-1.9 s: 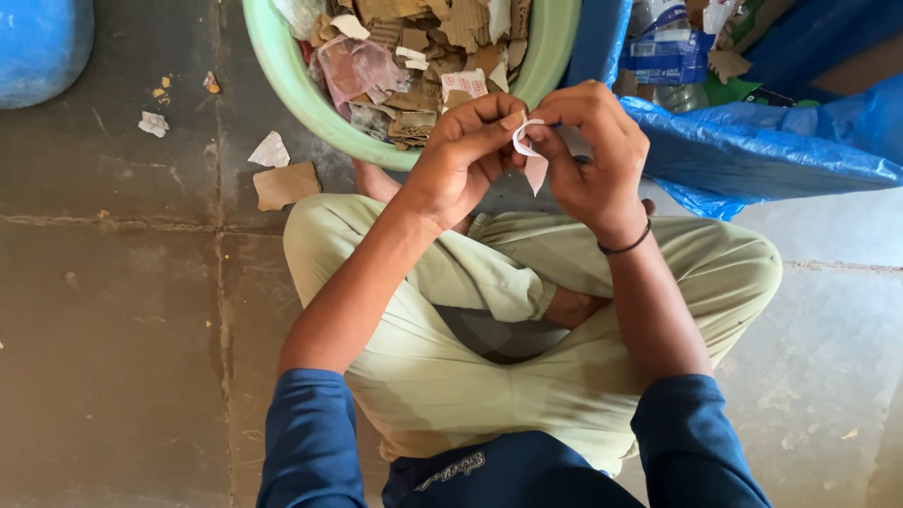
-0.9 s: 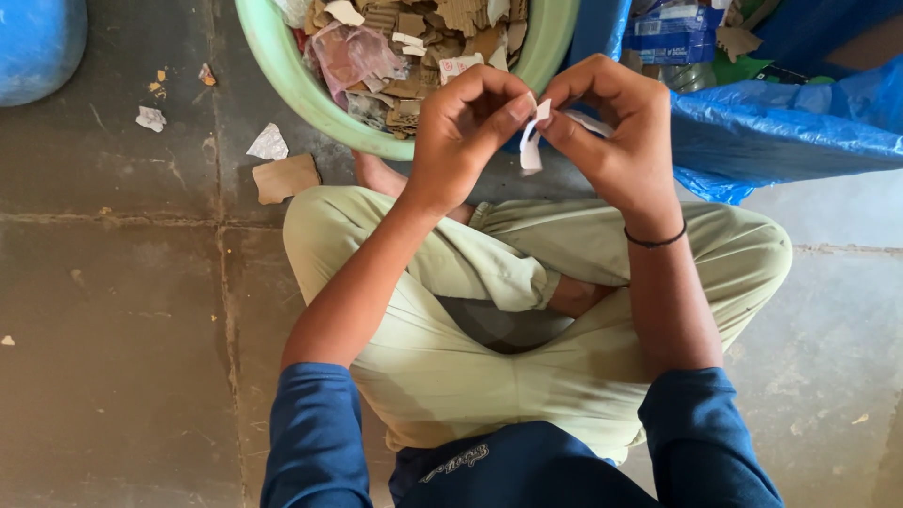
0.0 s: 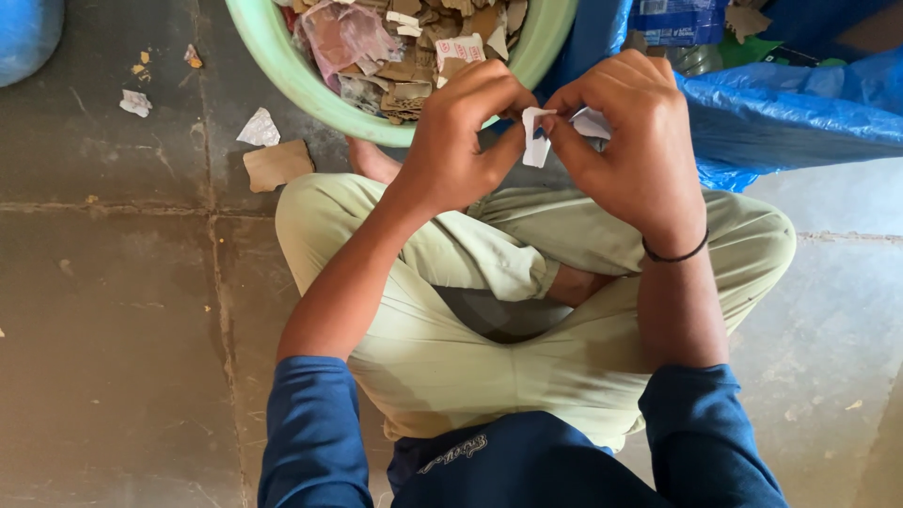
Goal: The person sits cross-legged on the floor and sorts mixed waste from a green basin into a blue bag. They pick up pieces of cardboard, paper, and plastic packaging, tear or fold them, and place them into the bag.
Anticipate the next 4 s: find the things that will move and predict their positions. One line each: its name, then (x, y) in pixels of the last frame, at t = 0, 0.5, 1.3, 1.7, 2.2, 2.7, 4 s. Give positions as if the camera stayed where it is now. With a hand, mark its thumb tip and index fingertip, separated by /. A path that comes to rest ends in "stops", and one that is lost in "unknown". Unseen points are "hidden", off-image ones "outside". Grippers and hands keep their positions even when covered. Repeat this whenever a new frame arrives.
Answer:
torn white paper card with hang hole: (538, 134) (531, 130) (508, 92) (576, 93) (542, 86) (576, 60) hidden
left hand: (523, 128)/(525, 114) (535, 116)/(526, 118) (496, 79)/(515, 82) (498, 63)/(528, 56) (522, 82)/(519, 76) (510, 76)/(515, 62) (481, 14)/outside
right hand: (553, 128)/(560, 123) (554, 119)/(560, 117) (527, 84)/(535, 73) (588, 70)/(596, 61) (574, 78)/(598, 32) (639, 54)/(656, 35) outside

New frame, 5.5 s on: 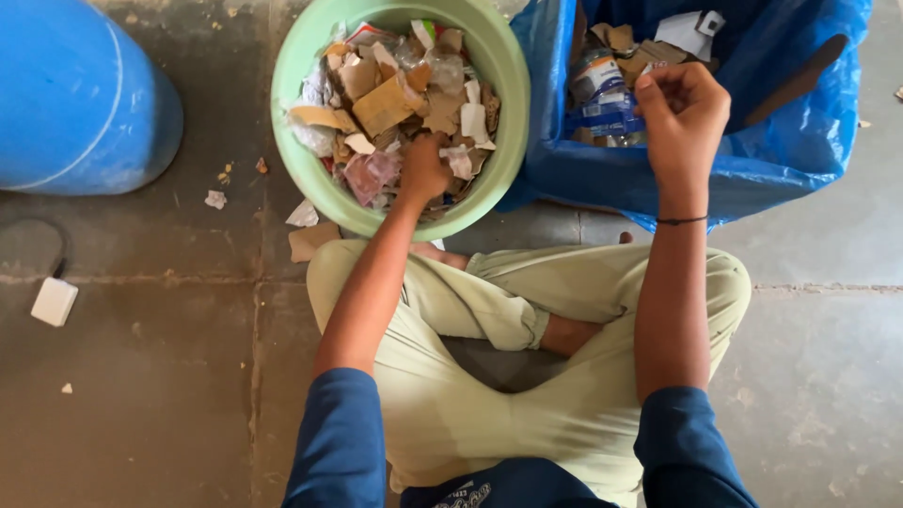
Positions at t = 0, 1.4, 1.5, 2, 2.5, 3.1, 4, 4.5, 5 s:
white cardboard scrap with red print: (457, 159) (467, 147) (461, 151) (426, 133) (413, 148) (410, 137) (419, 148) stops
white and grey carton piece with orange edge: hidden (492, 132) (492, 132) (492, 132) (473, 134) (558, 88) (618, 177) (618, 36) (618, 36)
small orange and white paper scrap: hidden hidden hidden hidden hidden (618, 85) (651, 205) (659, 94) (621, 82)
left hand: (443, 163)/(445, 141) (469, 149)/(471, 144) (466, 157)/(466, 151) (435, 134)/(434, 121) (423, 151)/(428, 149) (417, 139)/(425, 133) (428, 154)/(432, 149) stops
right hand: (643, 78)/(648, 82) (627, 83)/(639, 87) (628, 85)/(640, 87) (573, 99)/(583, 97) (473, 150)/(473, 125) (563, 112)/(587, 80) (647, 169)/(631, 176) (687, 57)/(666, 86) (649, 70)/(643, 73)

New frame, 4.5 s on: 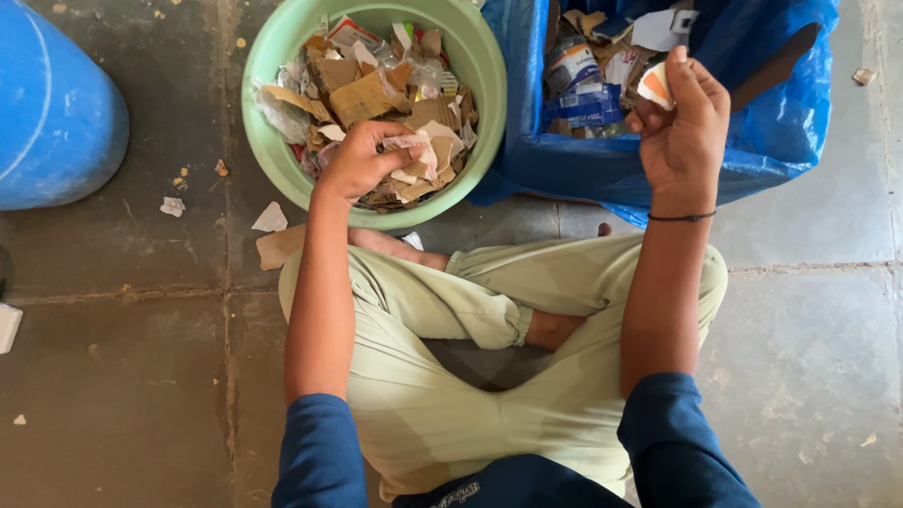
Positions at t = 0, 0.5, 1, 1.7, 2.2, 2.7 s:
white cardboard scrap with red print: (412, 150) (413, 149) (413, 150) (393, 121) (403, 123) (431, 149)
small orange and white paper scrap: (655, 86) (617, 75) (625, 197) (595, 5) stops
left hand: (421, 155)/(423, 147) (423, 153)/(421, 147) (422, 155)/(422, 149) (409, 123)/(409, 120) (411, 112)/(414, 117) (450, 139)/(444, 152)
right hand: (683, 48)/(662, 78) (646, 62)/(639, 65) (658, 179)/(638, 166) (630, 72)/(633, 63) (459, 174)/(458, 140) (457, 159)/(467, 155)

